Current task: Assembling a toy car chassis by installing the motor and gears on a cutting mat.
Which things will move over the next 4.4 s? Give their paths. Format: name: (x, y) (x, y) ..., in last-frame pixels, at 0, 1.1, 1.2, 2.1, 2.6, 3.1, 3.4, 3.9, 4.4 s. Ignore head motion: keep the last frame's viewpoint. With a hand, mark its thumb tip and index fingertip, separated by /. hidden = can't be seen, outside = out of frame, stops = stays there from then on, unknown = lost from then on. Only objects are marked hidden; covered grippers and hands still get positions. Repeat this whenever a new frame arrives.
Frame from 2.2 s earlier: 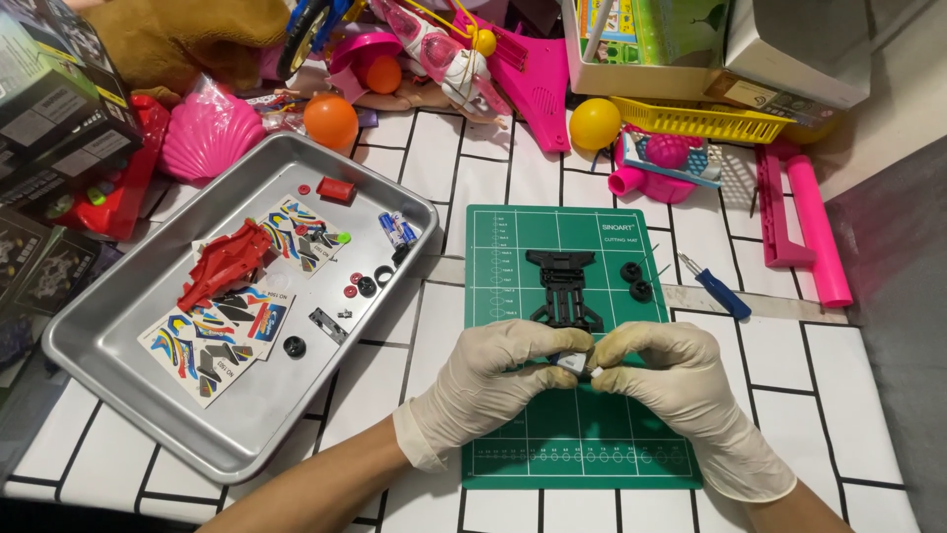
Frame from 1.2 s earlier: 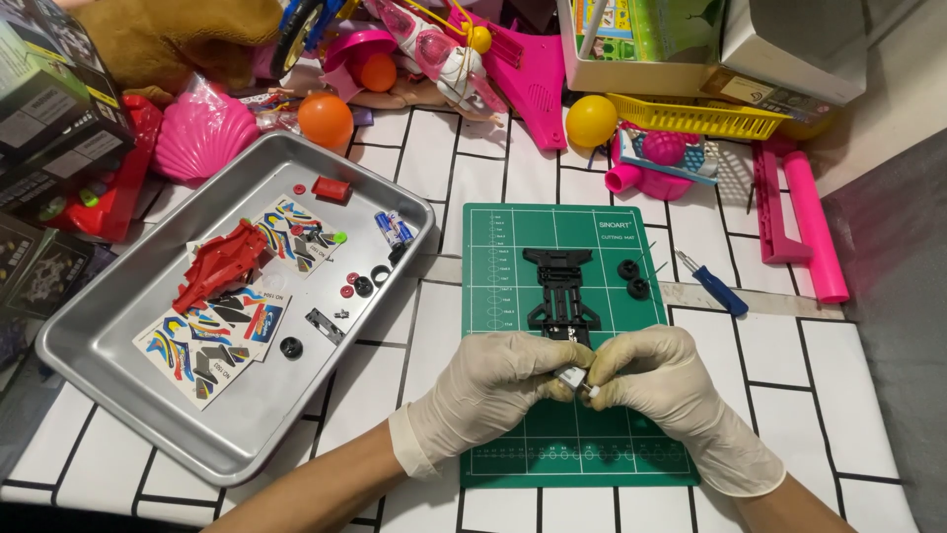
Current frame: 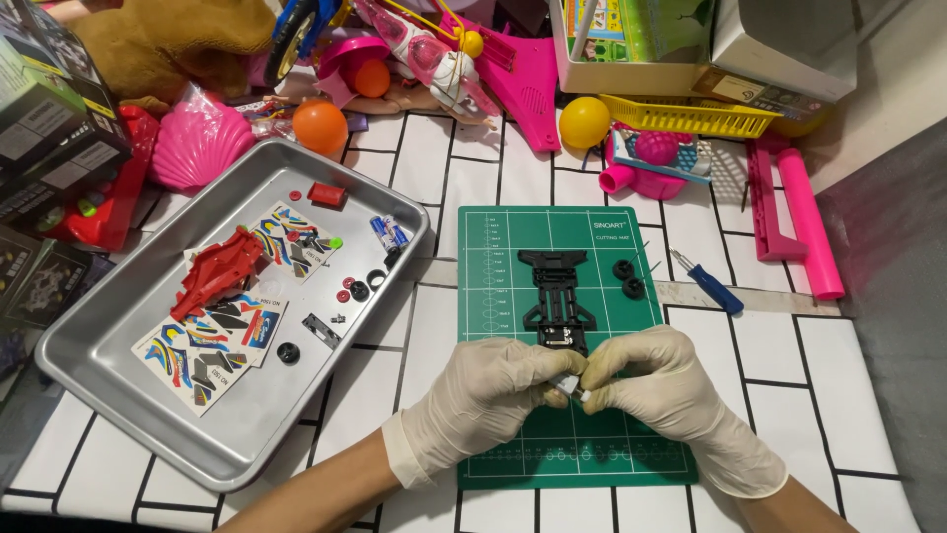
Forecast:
small silver motor with blue end cap: (565, 382) (561, 379) (561, 379) (581, 381) (591, 373) (582, 377) (582, 380) (580, 385) (580, 388)
tiny white pinion gear: (584, 395) (578, 401) (577, 401) (586, 413) (590, 406) (582, 407) (582, 410) stops
left hand: (562, 406)/(577, 369) (566, 401)/(583, 361) (566, 403)/(582, 337) (577, 394)/(593, 310) (575, 422)/(591, 305) (596, 449)/(599, 322) (595, 450)/(592, 332) (594, 451)/(594, 337) (594, 451)/(593, 342)
right hand: (579, 408)/(587, 386) (572, 413)/(580, 394) (574, 410)/(585, 390) (568, 415)/(566, 350) (571, 405)/(576, 349) (565, 403)/(579, 362) (564, 411)/(578, 366) (566, 414)/(579, 372) (566, 411)/(579, 374)

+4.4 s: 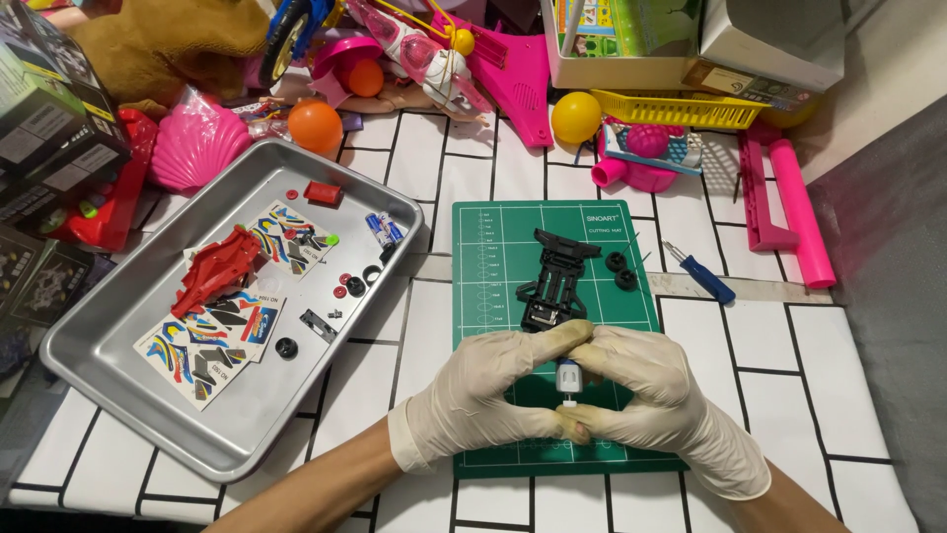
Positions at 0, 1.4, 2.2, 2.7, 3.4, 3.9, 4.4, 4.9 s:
small silver motor with blue end cap: (568, 376) (576, 387) (608, 300) (596, 298) (599, 316) (579, 324) (566, 341) (566, 342)
left hand: (582, 438)/(579, 330) (583, 397)/(585, 369) (525, 322)/(533, 282) (545, 345)/(548, 294) (554, 341)/(553, 292) (557, 343)/(554, 302) (569, 355)/(555, 320) (567, 355)/(556, 331)
right hand: (556, 399)/(568, 363) (572, 424)/(573, 371) (595, 324)/(598, 273) (586, 324)/(589, 264) (584, 340)/(587, 296) (577, 348)/(571, 304) (562, 365)/(560, 321) (573, 360)/(570, 328)

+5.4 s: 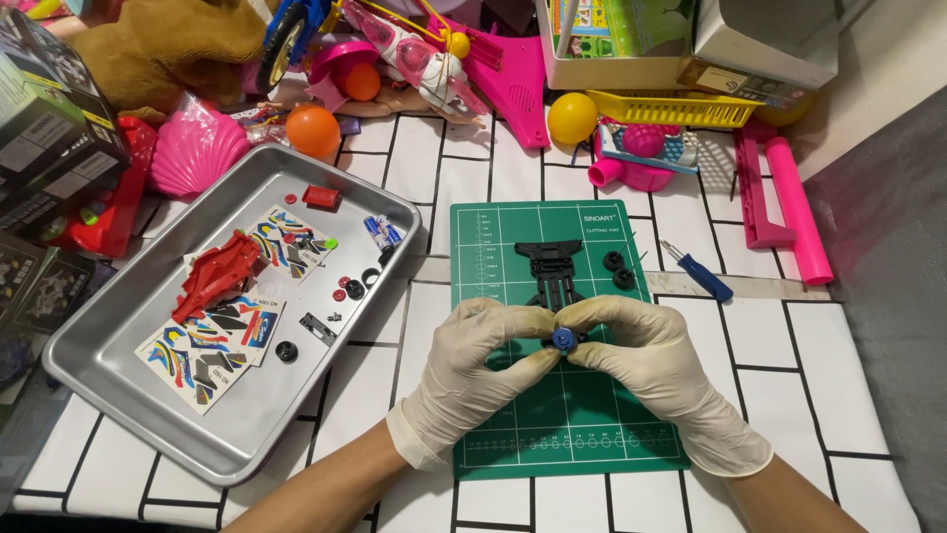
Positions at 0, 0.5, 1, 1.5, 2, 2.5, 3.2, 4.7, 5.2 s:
small silver motor with blue end cap: (564, 339) (564, 339) (562, 336) (566, 337) (566, 324) (560, 320) (558, 322) hidden hidden
left hand: (562, 353)/(553, 330) (562, 352)/(554, 328) (558, 345)/(551, 322) (563, 349)/(556, 323) (558, 342)/(547, 308) (556, 337)/(553, 293) (551, 337)/(557, 299) (548, 334)/(562, 319) (545, 337)/(555, 324)
right hand: (567, 354)/(567, 324) (570, 354)/(569, 324) (560, 361)/(559, 316) (561, 363)/(564, 324) (562, 349)/(572, 324) (564, 326)/(568, 321) stops

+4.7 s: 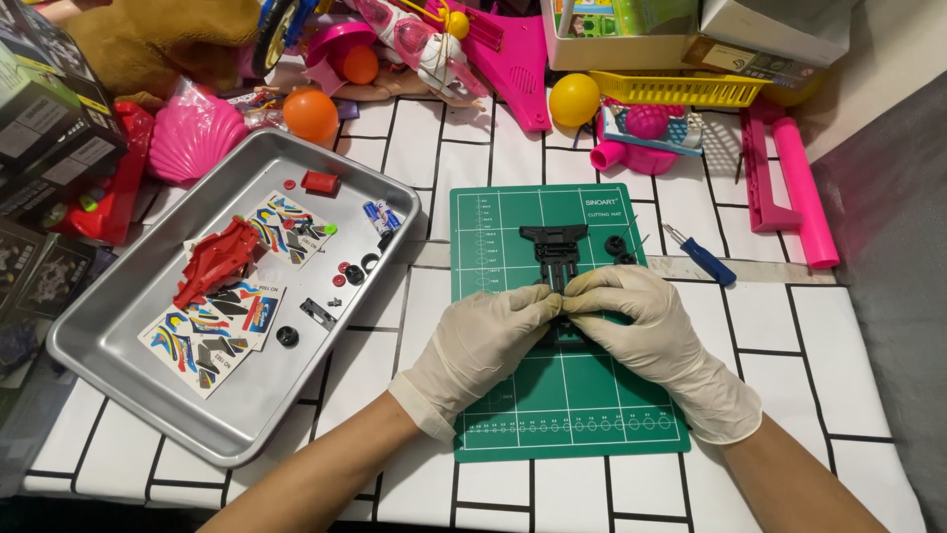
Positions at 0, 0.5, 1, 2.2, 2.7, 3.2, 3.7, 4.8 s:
left hand: (548, 319)/(562, 304) (544, 322)/(554, 309) (546, 322)/(558, 303) (544, 322)/(567, 299) (548, 318)/(535, 286) (546, 328)/(535, 283) (563, 327)/(554, 318) (564, 330)/(543, 326)
right hand: (568, 311)/(566, 309) (566, 311)/(566, 311) (569, 313)/(565, 309) (568, 300)/(562, 284) (571, 298)/(575, 265) (564, 308)/(577, 273) (558, 318)/(566, 282) (536, 335)/(548, 323)

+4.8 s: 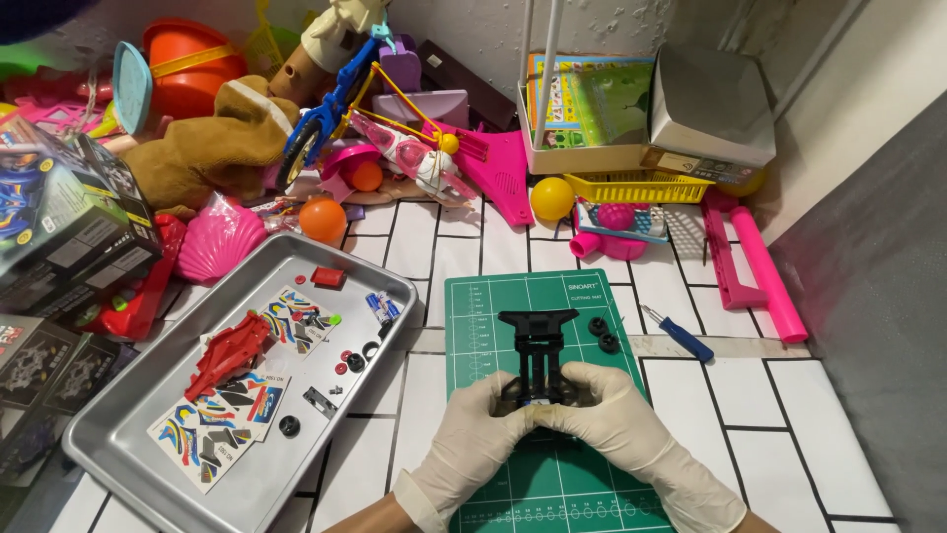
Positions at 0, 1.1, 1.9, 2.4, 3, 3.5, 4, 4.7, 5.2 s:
left hand: (553, 408)/(534, 404) (542, 402)/(538, 379) (536, 401)/(527, 393) (541, 405)/(518, 403) (537, 401)/(523, 400) (537, 397)/(529, 398) (539, 399)/(538, 383) (515, 382)/(527, 374) (512, 386)/(519, 360)
right hand: (527, 414)/(539, 402) (533, 405)/(526, 372) (538, 396)/(529, 377) (536, 404)/(531, 388) (537, 399)/(533, 388) (542, 399)/(535, 378) (541, 397)/(534, 375) (544, 398)/(537, 366) (565, 400)/(557, 366)

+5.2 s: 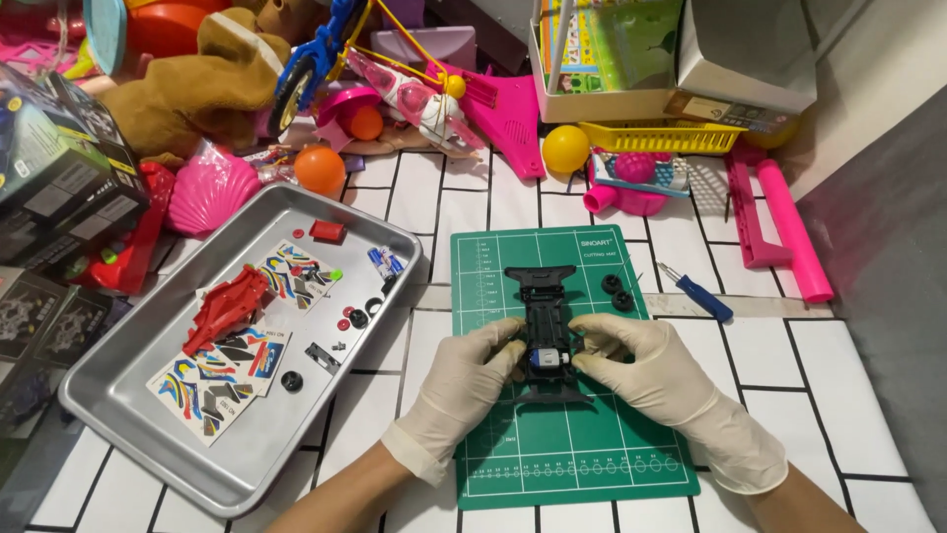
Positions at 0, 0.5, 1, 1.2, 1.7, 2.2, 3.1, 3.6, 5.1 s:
small black and silver motor cover: (323, 357) (323, 357) (323, 357) (323, 357) (323, 357) (323, 357) (319, 368) (302, 323) hidden
red toy car body shell: (228, 306) (228, 306) (228, 306) (228, 306) (228, 306) (228, 306) (228, 306) (228, 306) (156, 347)
left hand: (521, 346)/(528, 321) (517, 358)/(527, 331) (520, 359)/(523, 329) (518, 348)/(523, 322) (291, 257)/(302, 236) (310, 266)/(326, 254) (315, 387)/(323, 363) (291, 331)/(289, 331) (154, 345)/(199, 353)

